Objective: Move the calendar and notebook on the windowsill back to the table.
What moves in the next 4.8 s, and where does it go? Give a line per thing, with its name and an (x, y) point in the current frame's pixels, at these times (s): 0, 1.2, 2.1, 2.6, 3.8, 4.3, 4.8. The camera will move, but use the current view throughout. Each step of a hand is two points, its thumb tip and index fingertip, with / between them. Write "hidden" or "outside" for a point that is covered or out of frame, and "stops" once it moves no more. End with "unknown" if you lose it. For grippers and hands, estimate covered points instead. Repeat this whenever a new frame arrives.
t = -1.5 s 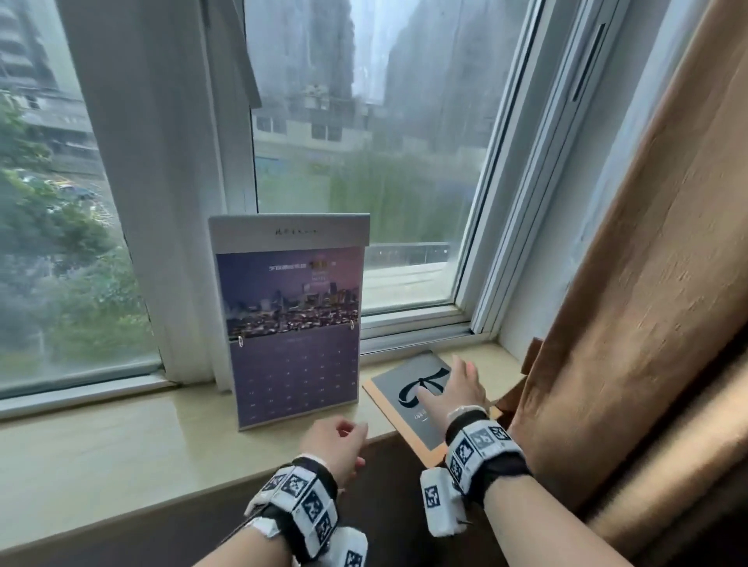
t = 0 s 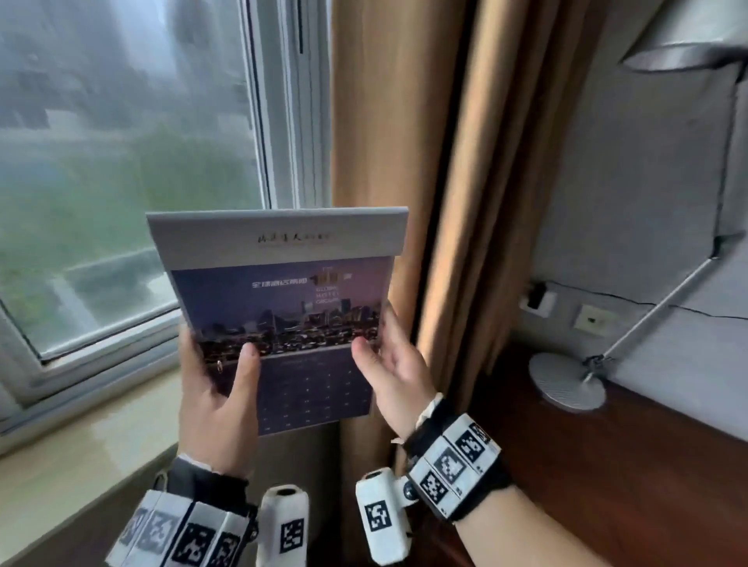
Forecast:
purple cityscape desk calendar: (290, 330) outside (710, 383) stops
gray and orange notebook with black bow: (262, 363) (262, 363) (262, 363) (262, 363) (262, 363) (273, 361) (313, 354)
left hand: (250, 352)/(217, 302) (742, 371)/(705, 347) (681, 382)/(664, 353) (682, 385)/(656, 351) (406, 405)/(391, 398) (214, 439)/(218, 439) (285, 392)/(291, 396)
right hand: (348, 335)/(370, 289) outside (740, 392)/outside (736, 383)/outside (452, 397)/(445, 371) (278, 385)/(285, 395) (334, 399)/(333, 392)

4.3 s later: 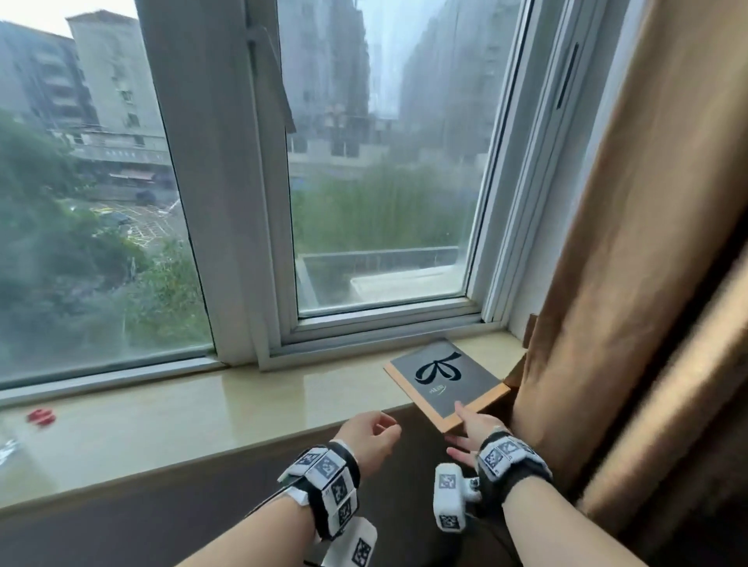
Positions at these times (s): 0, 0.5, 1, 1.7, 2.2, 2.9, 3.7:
gray and orange notebook with black bow: (445, 381) (487, 385) outside hidden hidden outside outside
left hand: (399, 428)/(400, 429) (462, 416)/(465, 422) outside outside outside outside outside
right hand: (452, 406)/(453, 418) (508, 445)/(509, 438) outside unknown

